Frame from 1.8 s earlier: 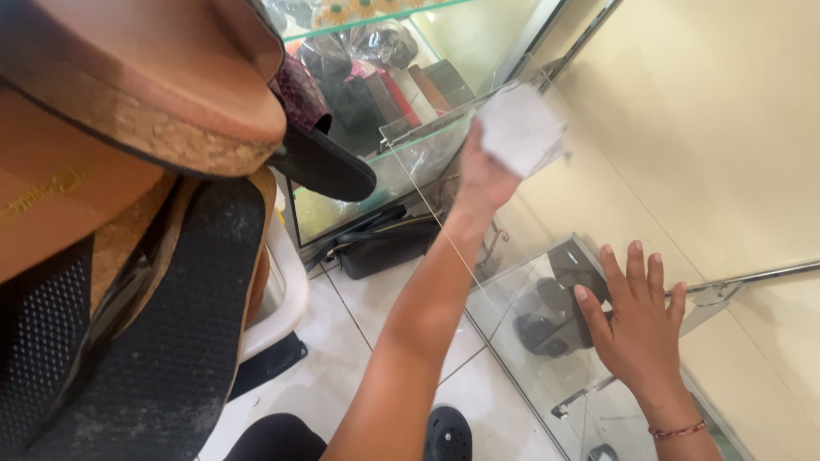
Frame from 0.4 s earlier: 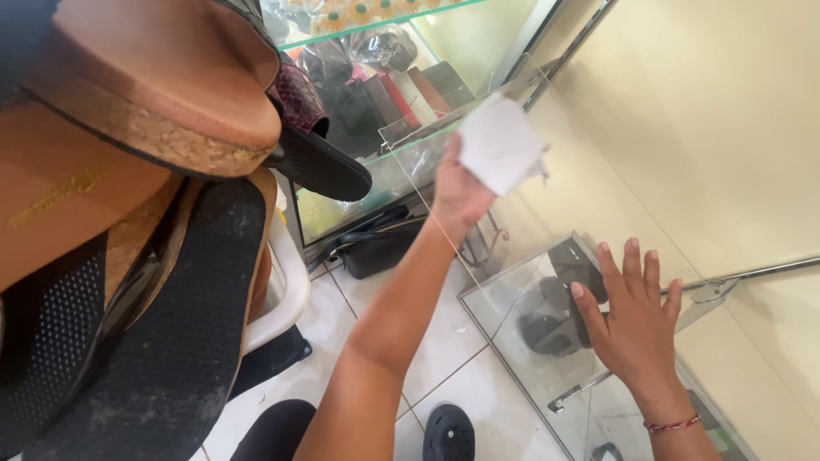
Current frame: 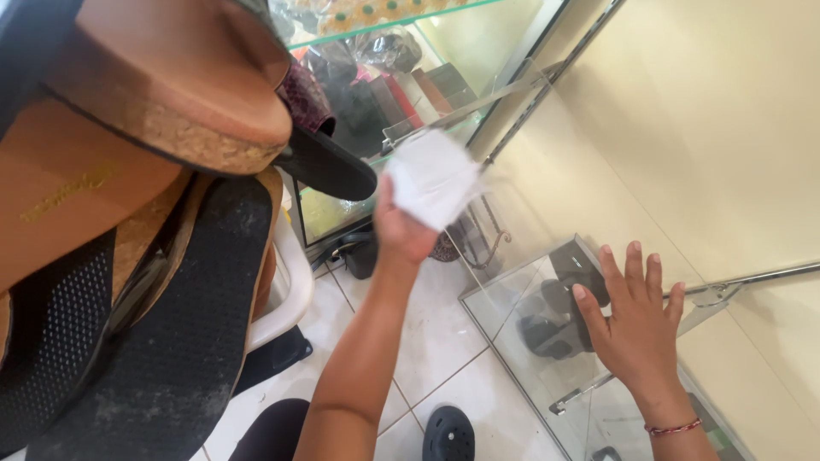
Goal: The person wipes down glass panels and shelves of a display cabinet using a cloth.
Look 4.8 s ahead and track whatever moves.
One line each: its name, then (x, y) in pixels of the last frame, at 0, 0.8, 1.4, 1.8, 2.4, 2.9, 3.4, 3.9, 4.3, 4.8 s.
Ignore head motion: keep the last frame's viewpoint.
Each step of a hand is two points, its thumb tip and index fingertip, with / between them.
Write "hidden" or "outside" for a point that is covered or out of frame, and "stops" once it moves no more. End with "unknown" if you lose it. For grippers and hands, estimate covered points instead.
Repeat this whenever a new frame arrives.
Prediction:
white cleaning cloth: (434, 178) (533, 123) (540, 131) (528, 121) (477, 157) (588, 215) (453, 209) (481, 184) (520, 139) (531, 136)
left hand: (390, 173)/(424, 150) (490, 117)/(530, 102) (497, 126)/(543, 114) (482, 112)/(522, 97) (432, 151)/(465, 126) (538, 182)/(583, 177) (408, 197)/(439, 169) (438, 176)/(472, 155) (475, 134)/(511, 112) (484, 131)/(518, 110)

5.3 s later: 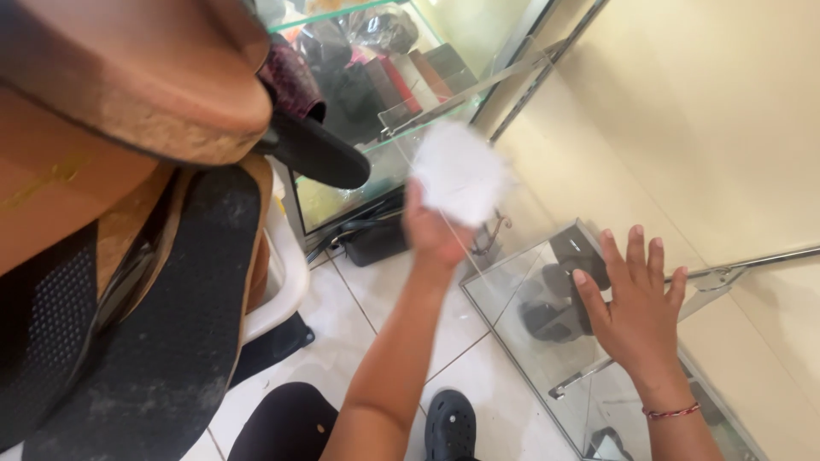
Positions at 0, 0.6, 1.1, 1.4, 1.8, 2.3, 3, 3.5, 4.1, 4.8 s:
white cleaning cloth: (459, 173) (540, 140) (525, 144) (520, 262) (483, 217) (481, 329) (520, 248) (512, 126) (479, 100) (530, 338)
left hand: (413, 176)/(448, 148) (500, 137)/(543, 120) (481, 139)/(526, 120) (467, 231)/(511, 216) (435, 212)/(472, 190) (436, 320)/(435, 285) (386, 163)/(355, 145) (388, 160)/(385, 157) stops
right hand: (576, 278)/(604, 234) (574, 279)/(601, 236) (578, 280)/(606, 236) (580, 277)/(608, 234) (582, 280)/(609, 237) (586, 326)/(589, 281) (525, 270)/(511, 237) (503, 150)/(489, 128) (475, 114)/(461, 93) (537, 367)/(490, 342)

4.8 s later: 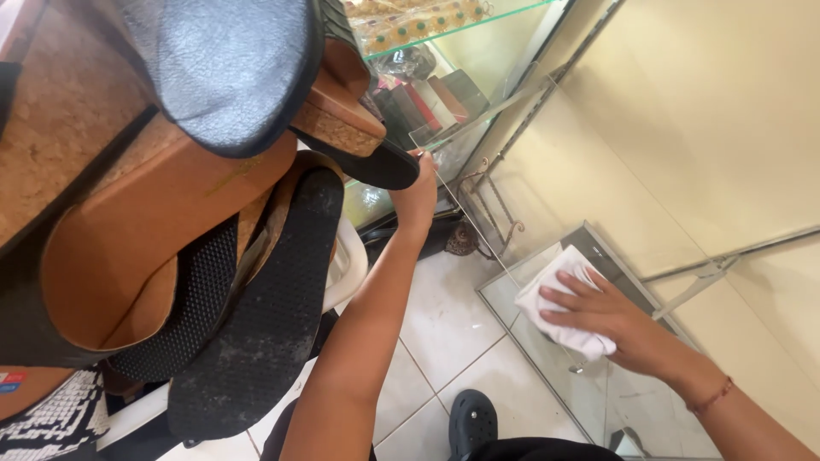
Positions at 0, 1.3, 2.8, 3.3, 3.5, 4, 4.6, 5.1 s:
white cleaning cloth: (564, 302) (593, 189) (704, 255) (617, 223) (558, 253) (546, 273) (646, 326) outside
left hand: (427, 153)/(424, 153) (419, 150)/(410, 156) (577, 340)/(568, 317) (591, 352)/(593, 348) (588, 345)/(595, 355) (585, 348)/(593, 360) (585, 352)/(591, 368) (585, 357)/(592, 371)
right hand: (571, 329)/(528, 306) (600, 227)/(575, 188) (667, 279)/(660, 251) (599, 246)/(591, 218) (569, 276)/(546, 248) (568, 316)/(532, 284) (648, 355)/(631, 321) outside/(695, 445)

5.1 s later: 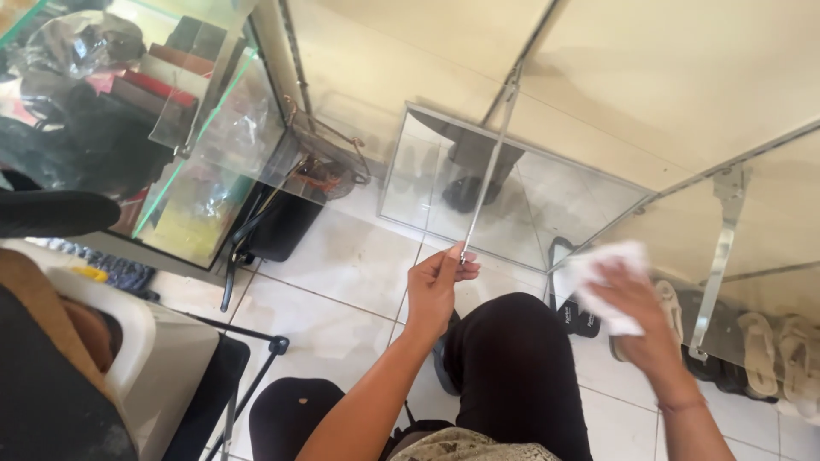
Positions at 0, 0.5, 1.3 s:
white cleaning cloth: (607, 287) (604, 155) (438, 167)
right hand: (588, 310)/(578, 280) (577, 195)/(569, 158) (440, 184)/(418, 160)

